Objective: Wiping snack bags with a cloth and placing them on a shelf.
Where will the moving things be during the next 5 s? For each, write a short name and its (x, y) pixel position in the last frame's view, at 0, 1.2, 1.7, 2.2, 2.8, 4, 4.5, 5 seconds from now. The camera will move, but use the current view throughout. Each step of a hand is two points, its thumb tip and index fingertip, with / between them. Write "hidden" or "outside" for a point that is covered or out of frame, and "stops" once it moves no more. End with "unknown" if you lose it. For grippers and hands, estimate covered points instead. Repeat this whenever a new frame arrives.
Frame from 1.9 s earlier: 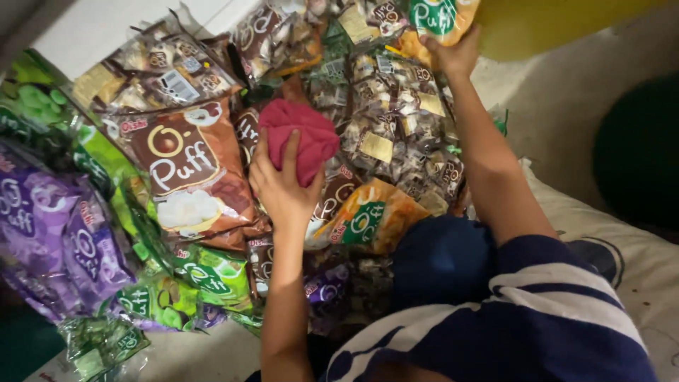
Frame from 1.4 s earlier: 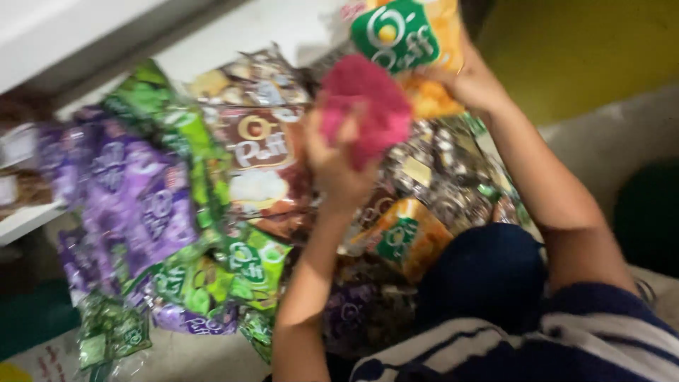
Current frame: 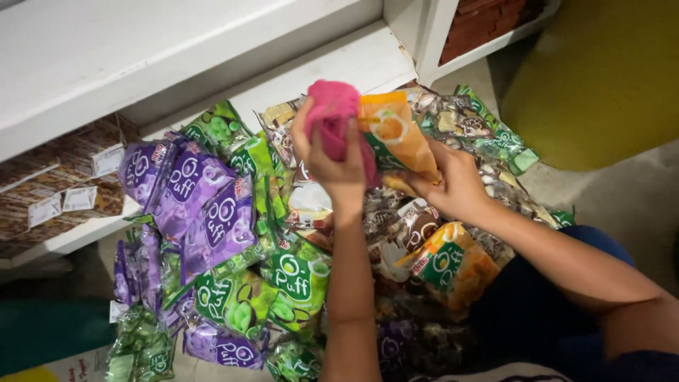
pink cloth: (337, 125) (368, 125) (395, 133) (433, 139) (416, 137) (351, 136) (373, 143) (378, 113)
orange O-Puff snack bag: (395, 136) (453, 76) (453, 77) (447, 72) (422, 91) (415, 127) (416, 131) (453, 122)
left hand: (354, 121)/(329, 105) (395, 132)/(372, 112) (429, 147)/(408, 123) (457, 156)/(452, 131) (437, 151)/(428, 122) (358, 138)/(366, 120) (374, 150)/(373, 118) (406, 124)/(385, 104)
right hand: (404, 176)/(407, 140) (483, 91)/(437, 82) (482, 87)/(430, 83) (488, 88)/(433, 95) (464, 102)/(430, 96) (453, 102)/(431, 99) (444, 132)/(428, 95) (479, 98)/(427, 98)

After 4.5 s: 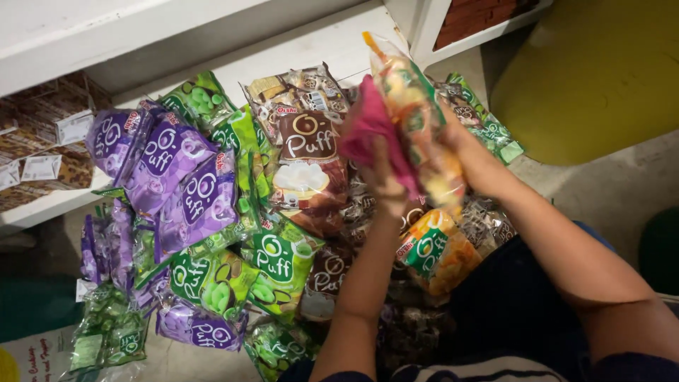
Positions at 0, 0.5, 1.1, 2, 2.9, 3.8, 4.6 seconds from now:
pink cloth: (371, 133) (380, 100) (376, 84) (449, 146) (457, 153) (425, 105) (449, 129)
orange O-Puff snack bag: (416, 122) (454, 114) (448, 137) (477, 93) (484, 90) (450, 125) (433, 101)
left hand: (374, 139)/(371, 106) (409, 112)/(388, 91) (405, 106)/(395, 72) (471, 161)/(472, 138) (489, 179)/(485, 150) (450, 141)/(441, 101) (467, 162)/(463, 126)
right hand: (446, 123)/(430, 85) (482, 90)/(429, 88) (455, 106)/(410, 111) (504, 79)/(463, 65) (470, 90)/(430, 89) (474, 96)/(425, 94) (468, 116)/(448, 113)

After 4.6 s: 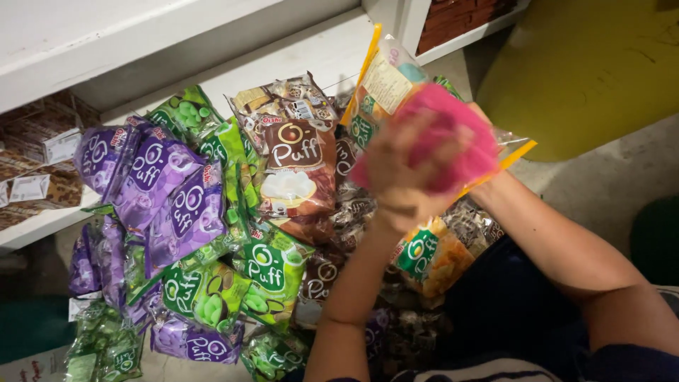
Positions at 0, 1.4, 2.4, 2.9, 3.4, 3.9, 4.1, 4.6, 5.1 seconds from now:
pink cloth: (440, 140) (363, 170) (365, 134) (360, 123) (345, 110) (388, 121) (345, 117) (382, 124) (445, 158)
orange O-Puff snack bag: (424, 111) (385, 119) (415, 132) (405, 133) (400, 130) (403, 120) (397, 130) (405, 118) (404, 116)
left hand: (459, 172)/(454, 138) (359, 152)/(366, 140) (391, 159)/(362, 125) (384, 138)/(370, 113) (378, 126)/(359, 100) (421, 143)/(398, 111) (374, 123)/(351, 99) (401, 137)/(384, 111) (463, 169)/(453, 144)
right hand: (459, 125)/(439, 123) (391, 167)/(389, 111) (426, 118)/(422, 113) (416, 127)/(411, 113) (428, 116)/(402, 96) (443, 108)/(412, 75) (449, 100)/(410, 76) (451, 96)/(412, 71) (470, 82)/(427, 57)

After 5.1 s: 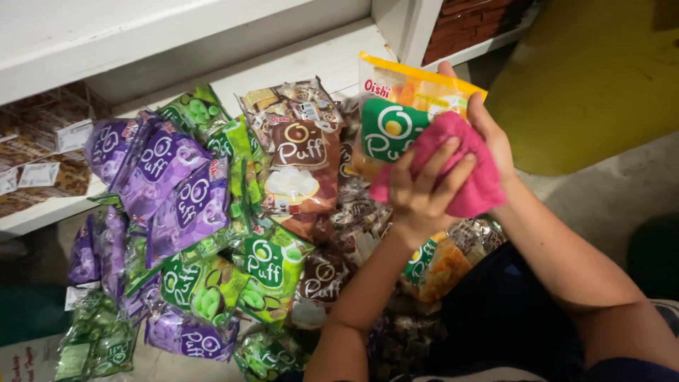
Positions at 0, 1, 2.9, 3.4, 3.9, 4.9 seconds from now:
pink cloth: (451, 164) (364, 172) (364, 172) (364, 172) (365, 157) (347, 114)
orange O-Puff snack bag: (412, 122) (413, 58) outside hidden hidden hidden
orange O-Puff snack bag: (433, 263) (433, 263) (433, 263) (433, 263) (433, 263) (409, 123)
left hand: (468, 176)/(459, 150) (350, 117)/(356, 86) outside (387, 134)/(377, 106) (387, 174)/(376, 143) (377, 149)/(364, 112)
right hand: (476, 91)/(436, 67) outside unknown

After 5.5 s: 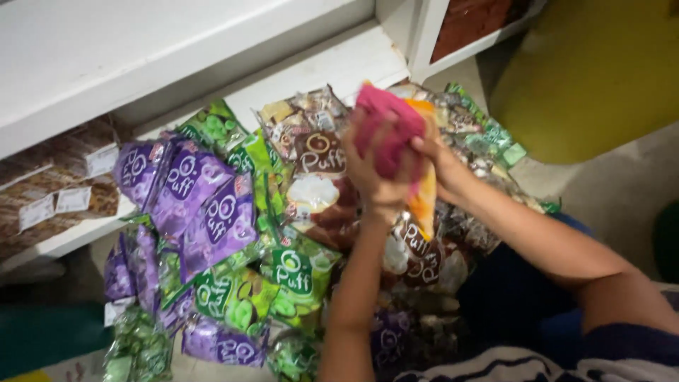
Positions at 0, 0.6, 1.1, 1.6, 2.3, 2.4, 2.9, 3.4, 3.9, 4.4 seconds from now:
pink cloth: (386, 129) (409, 123) (383, 121) (381, 116) (399, 137) (424, 141) (406, 138) (404, 127) (466, 140) (394, 154)
orange O-Puff snack bag: (418, 159) (447, 144) (436, 147) (437, 145) (466, 119) (469, 117) (469, 115) (454, 129) (446, 130) (475, 110)
left hand: (409, 144)/(382, 116) (428, 133)/(389, 115) (397, 119)/(376, 106) (397, 118)/(377, 105) (407, 137)/(385, 124) (444, 153)/(416, 140) (415, 142)/(398, 128) (417, 135)/(399, 119) (482, 163)/(475, 138) (386, 139)/(380, 123)
right hand: (413, 135)/(395, 108) (491, 110)/(440, 95) (488, 107)/(433, 98) (487, 101)/(433, 98) (535, 69)/(476, 60) (535, 68)/(476, 60) (537, 69)/(480, 60) (517, 76)/(460, 69) (506, 84)/(458, 126) (557, 58)/(493, 49)

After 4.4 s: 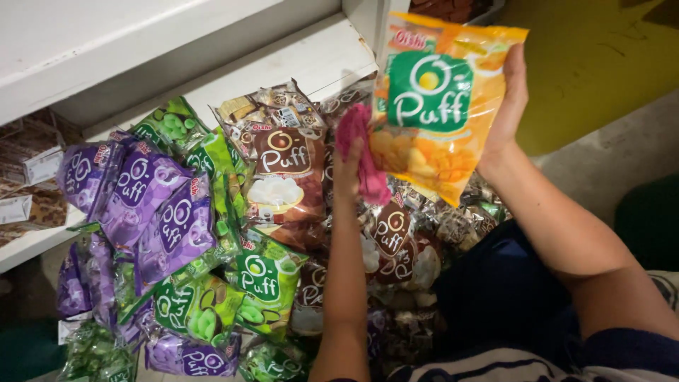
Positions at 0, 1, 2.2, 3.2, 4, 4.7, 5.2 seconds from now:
pink cloth: (361, 154) (396, 134) (322, 115) (439, 139) (378, 122) (411, 124) (356, 147)
orange O-Puff snack bag: (437, 104) (376, 95) (387, 128) (407, 80) (374, 110) (374, 101) (388, 102)
left hand: (356, 137)/(350, 121) (425, 149)/(390, 111) (330, 104)/(296, 91) (461, 157)/(446, 130) (416, 135)/(396, 106) (442, 147)/(420, 115) (384, 150)/(342, 134)
right hand: (519, 45)/(454, 39) (423, 91)/(385, 106) (409, 154)/(383, 107) (457, 70)/(400, 92) (405, 108)/(378, 105) (405, 112)/(379, 117) (426, 82)/(384, 94)

